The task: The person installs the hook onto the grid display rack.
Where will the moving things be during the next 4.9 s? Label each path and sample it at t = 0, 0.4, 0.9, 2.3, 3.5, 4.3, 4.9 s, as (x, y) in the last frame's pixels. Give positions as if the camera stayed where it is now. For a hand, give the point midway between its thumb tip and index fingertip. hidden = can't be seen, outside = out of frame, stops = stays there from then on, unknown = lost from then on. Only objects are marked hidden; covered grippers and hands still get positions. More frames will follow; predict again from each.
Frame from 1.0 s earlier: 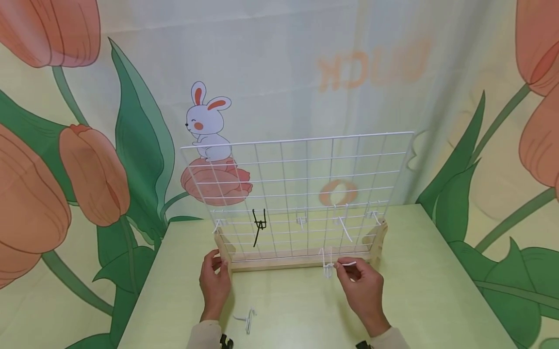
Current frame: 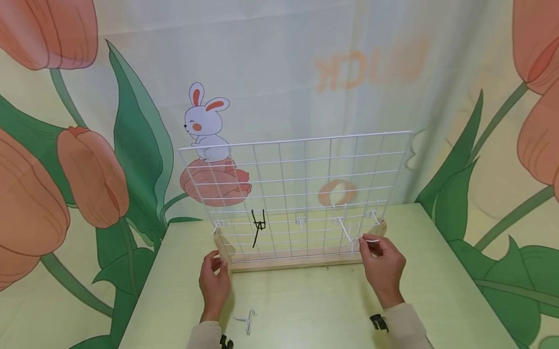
right hand: (356, 233) (355, 232) (353, 237) (353, 250) (301, 286) (262, 299) (250, 307)

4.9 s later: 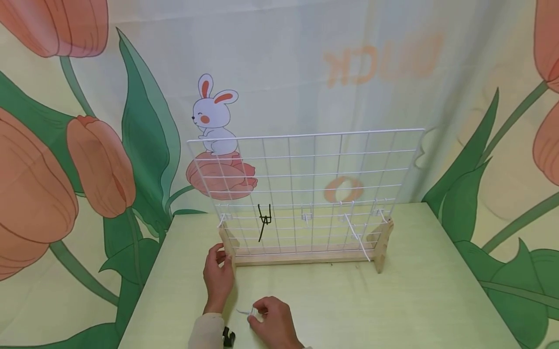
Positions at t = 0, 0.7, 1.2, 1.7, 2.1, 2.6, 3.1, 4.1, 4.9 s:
right hand: (253, 302) (251, 305) (254, 304) (260, 299) (261, 294) (261, 293) (259, 303) (258, 306) (264, 303)

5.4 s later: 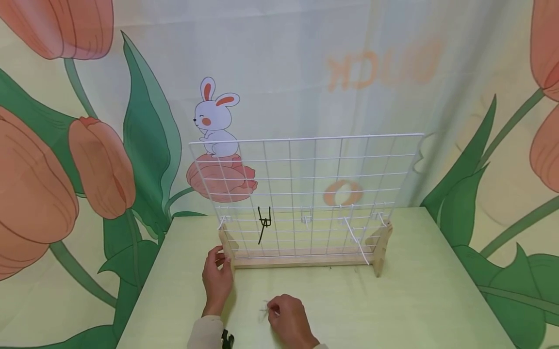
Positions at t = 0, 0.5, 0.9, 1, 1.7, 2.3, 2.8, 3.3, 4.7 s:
short white wire hook: (266, 309) (277, 295) (288, 286) (291, 283) (305, 266) (319, 249) (323, 240) stops
right hand: (270, 298) (280, 286) (291, 275) (294, 273) (306, 257) (317, 243) (322, 234) (322, 232) (318, 243)

